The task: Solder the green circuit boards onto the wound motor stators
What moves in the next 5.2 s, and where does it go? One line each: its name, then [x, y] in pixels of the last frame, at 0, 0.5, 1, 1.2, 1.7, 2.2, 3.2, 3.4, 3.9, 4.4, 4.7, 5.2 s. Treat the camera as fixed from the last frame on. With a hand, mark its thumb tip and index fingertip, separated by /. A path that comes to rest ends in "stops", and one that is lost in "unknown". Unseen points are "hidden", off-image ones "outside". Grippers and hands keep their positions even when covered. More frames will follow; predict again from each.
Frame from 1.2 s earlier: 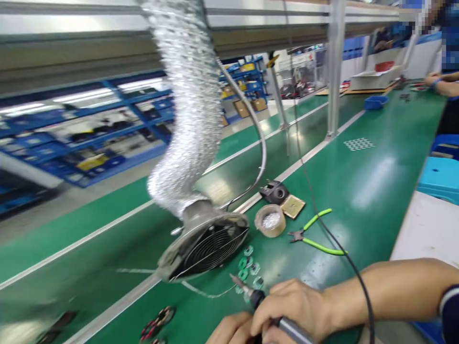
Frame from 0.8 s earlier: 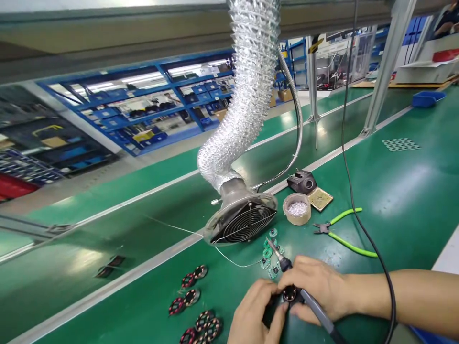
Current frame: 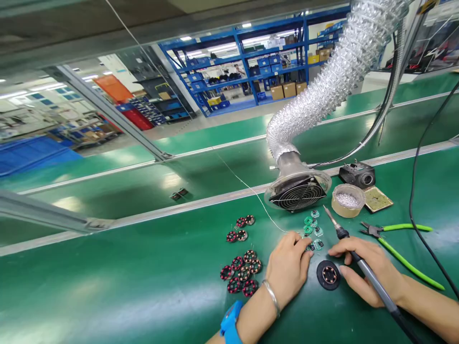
soldering iron: [366, 270] [355, 273] [364, 260] [362, 277] [369, 271] [358, 287] [356, 293] [356, 294] [361, 290] [391, 297] [424, 271] [418, 268]
green-handled cutting pliers: [391, 238] [391, 238] [391, 238] [391, 238] [391, 238] [391, 238] [391, 238] [391, 238] [391, 238] [391, 238] [389, 234] [398, 246]
round green circuit board: [311, 247] [319, 258] [331, 254] [328, 263] [335, 260] [330, 277] hidden hidden [329, 276] stops
left hand: [307, 252]/[312, 243] [311, 264]/[313, 264] [312, 255]/[316, 254] [324, 267]/[326, 277] [331, 288]/[343, 287] [310, 274]/[314, 276] [325, 279]/[323, 280] [325, 275]/[322, 280] [319, 276]/[320, 282] [321, 278]/[322, 286] [318, 277]/[320, 283] [321, 279]/[322, 281]
right hand: [346, 269]/[333, 257] [332, 261]/[324, 248] [334, 258]/[334, 242] [335, 271]/[327, 258] [345, 264]/[335, 251] [337, 281]/[324, 272] unknown

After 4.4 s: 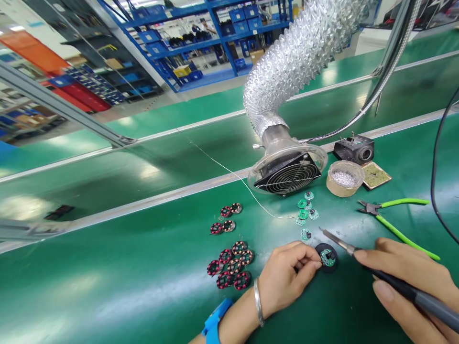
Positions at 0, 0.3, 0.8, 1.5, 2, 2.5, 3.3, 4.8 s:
soldering iron: [402, 288] [430, 251] [418, 244] [379, 286] [377, 285] [396, 266] [420, 233] [410, 318]
green-handled cutting pliers: [387, 213] [387, 212] [393, 223] [358, 271] [357, 272] [372, 245] [387, 211] [385, 213]
right hand: [375, 285]/[355, 262] [391, 228]/[386, 211] [394, 235]/[383, 222] [360, 273]/[350, 265] [359, 275]/[349, 268] [372, 251]/[364, 239] [382, 212]/[374, 196] [380, 306]/[358, 284]

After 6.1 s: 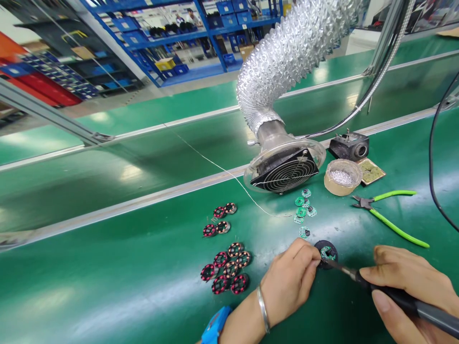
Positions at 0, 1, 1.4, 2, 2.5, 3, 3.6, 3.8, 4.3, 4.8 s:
soldering iron: [409, 304] [360, 272] [356, 280] [404, 275] [396, 277] [409, 277] [383, 266] [366, 267] [359, 270] [361, 277]
left hand: [313, 262]/[321, 265] [321, 261]/[322, 270] [321, 258]/[316, 267] [320, 260]/[317, 268] [320, 259]/[317, 268] [318, 258]/[317, 267] [333, 271]/[326, 251] [333, 269]/[330, 255] [328, 266]/[321, 270] [321, 263]/[317, 267]
right hand: [379, 286]/[363, 284] [335, 252]/[319, 251] [338, 262]/[319, 263] [376, 274]/[357, 261] [372, 273]/[356, 269] [380, 276]/[365, 267] [348, 249]/[337, 244] [338, 252]/[326, 246] [336, 257]/[320, 252] [341, 263]/[320, 259]

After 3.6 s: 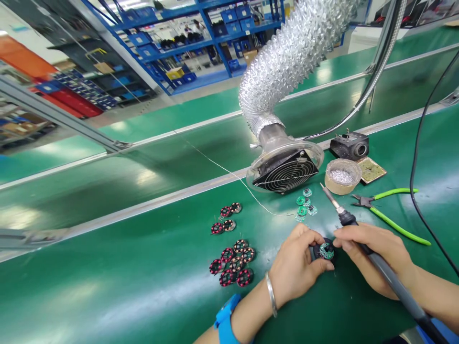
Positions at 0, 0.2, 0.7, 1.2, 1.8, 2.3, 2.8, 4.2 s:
soldering iron: [377, 260] [361, 262] [356, 265] [356, 272] [394, 270] [392, 272] [392, 274] [394, 279]
left hand: [333, 267]/[326, 248] [333, 265]/[330, 252] [328, 262]/[321, 266] [321, 259]/[317, 263] stops
right hand: [345, 244]/[333, 239] [336, 248]/[323, 242] [335, 253]/[318, 248] [339, 259]/[317, 254] [373, 272]/[358, 269] [373, 276]/[355, 271] [373, 276]/[356, 273] [373, 280]/[353, 277]

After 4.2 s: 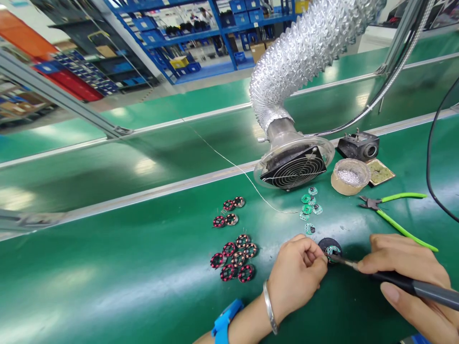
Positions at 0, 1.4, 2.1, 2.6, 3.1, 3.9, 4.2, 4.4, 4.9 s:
soldering iron: [409, 285] [362, 279] [376, 265] [367, 272] [368, 269] [366, 255] [365, 256] [363, 253] [370, 258]
round green circuit board: [333, 253] hidden [339, 252] [335, 259] [326, 271] [310, 292] stops
wound motor stator: [227, 273] [227, 273] [227, 273] [227, 273] [227, 273] [257, 274] [268, 274] [280, 271] [331, 252]
left hand: [321, 260]/[323, 265] [321, 262]/[322, 261] [329, 259]/[334, 260] [324, 263]/[335, 262] [334, 269]/[338, 264] [275, 297]/[273, 281] [261, 287]/[258, 285] [274, 288]/[279, 271] [340, 263]/[330, 247]
right hand: [385, 285]/[363, 280] [340, 260]/[325, 255] [346, 260]/[335, 245] [340, 260]/[326, 252] [344, 260]/[332, 255] [342, 255]/[335, 242] [339, 251]/[328, 245] [340, 248]/[329, 243] [350, 244]/[336, 243]

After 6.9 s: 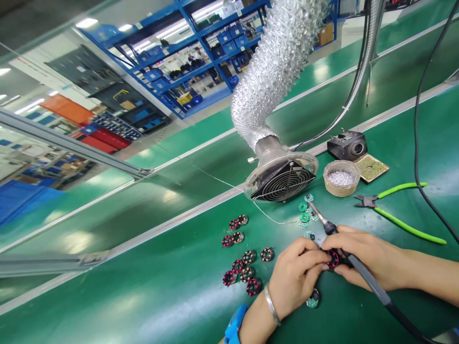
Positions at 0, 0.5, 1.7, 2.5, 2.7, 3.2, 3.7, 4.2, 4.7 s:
soldering iron: [356, 264] [365, 250] [376, 256] [369, 255] [364, 267] [359, 277] [362, 273] [368, 276] [409, 216]
black round fixture: [332, 259] [331, 258] [331, 258] [330, 259] [324, 264] [319, 265] [328, 258] stops
round green circuit board: [309, 236] [311, 238] [336, 240] [333, 244] [330, 256] [331, 264] [333, 262] stops
left hand: [323, 262]/[329, 262] [307, 239]/[309, 231] [325, 261]/[330, 249] [336, 275]/[334, 256] [339, 273]/[329, 261] [328, 271]/[331, 271] [326, 271]/[329, 275] stops
right hand: [343, 262]/[325, 257] [349, 245]/[334, 238] [345, 247]/[334, 239] [344, 251]/[332, 239] [340, 260]/[326, 252] [341, 268]/[321, 265] [344, 266]/[322, 260] [350, 259]/[334, 259] [391, 209]/[383, 199]

